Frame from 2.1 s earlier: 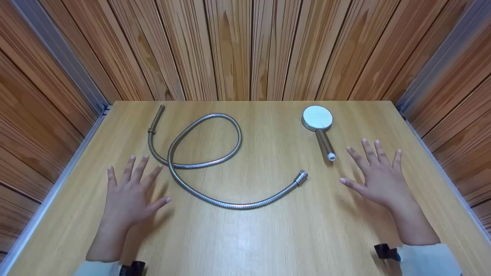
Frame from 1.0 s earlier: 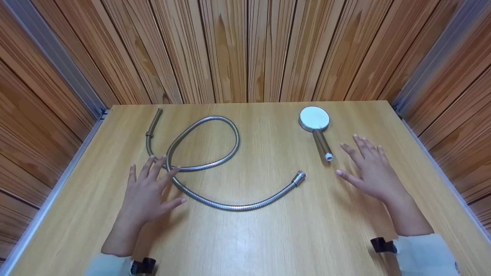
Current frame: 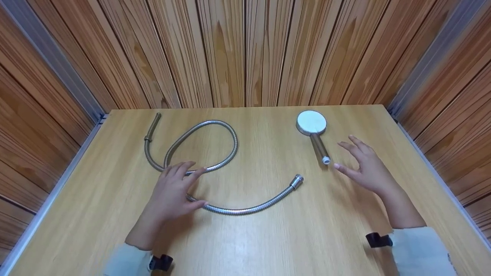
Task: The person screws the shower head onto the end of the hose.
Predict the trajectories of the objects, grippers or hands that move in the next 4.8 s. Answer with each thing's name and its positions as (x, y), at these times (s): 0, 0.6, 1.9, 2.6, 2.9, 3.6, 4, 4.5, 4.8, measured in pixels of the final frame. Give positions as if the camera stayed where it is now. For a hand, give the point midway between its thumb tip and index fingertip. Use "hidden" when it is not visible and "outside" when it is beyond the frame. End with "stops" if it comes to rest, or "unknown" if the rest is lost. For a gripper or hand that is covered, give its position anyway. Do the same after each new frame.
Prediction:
flexible metal shower hose: (166, 163) (166, 163) (166, 163) (166, 163) (166, 163) (166, 163) (166, 163) (168, 172) (165, 172)
chrome shower head with round white face: (314, 133) (314, 133) (314, 133) (314, 133) (314, 133) (311, 127) (314, 125) (323, 123) (325, 122)
left hand: (210, 186) (233, 187) (275, 193) (290, 196) (296, 197) (298, 197) (297, 196) (295, 190) (292, 189)
right hand: (340, 155) (340, 151) (336, 142) (330, 142) (327, 144) (324, 145) (320, 149) (323, 148) (324, 147)

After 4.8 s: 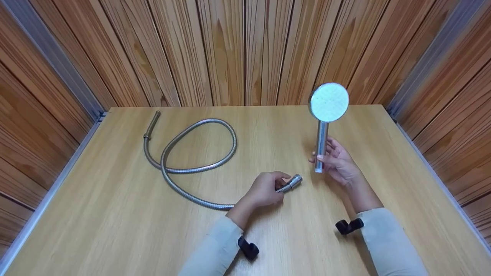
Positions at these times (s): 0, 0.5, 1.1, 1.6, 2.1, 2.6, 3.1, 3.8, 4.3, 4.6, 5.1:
left hand: (290, 188) (291, 179) (285, 168) (283, 166) (283, 167) (287, 169) stops
right hand: (323, 146) (322, 145) (320, 139) (323, 132) (320, 132) (315, 130) (313, 131) stops

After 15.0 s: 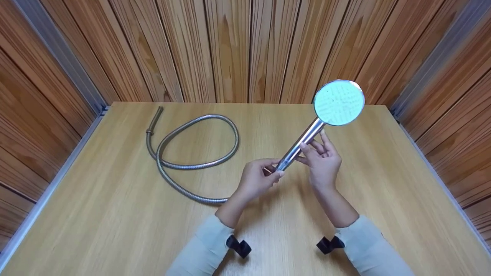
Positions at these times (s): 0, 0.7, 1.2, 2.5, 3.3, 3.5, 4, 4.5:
chrome shower head with round white face: (321, 120) (329, 120) (337, 122) (331, 137) (321, 147) stops
left hand: (287, 168) (285, 168) (274, 173) (260, 188) (261, 192) (261, 193) (262, 187) (258, 189)
right hand: (316, 136) (323, 134) (331, 134) (328, 145) (320, 154) (319, 155) (317, 154) (314, 155)

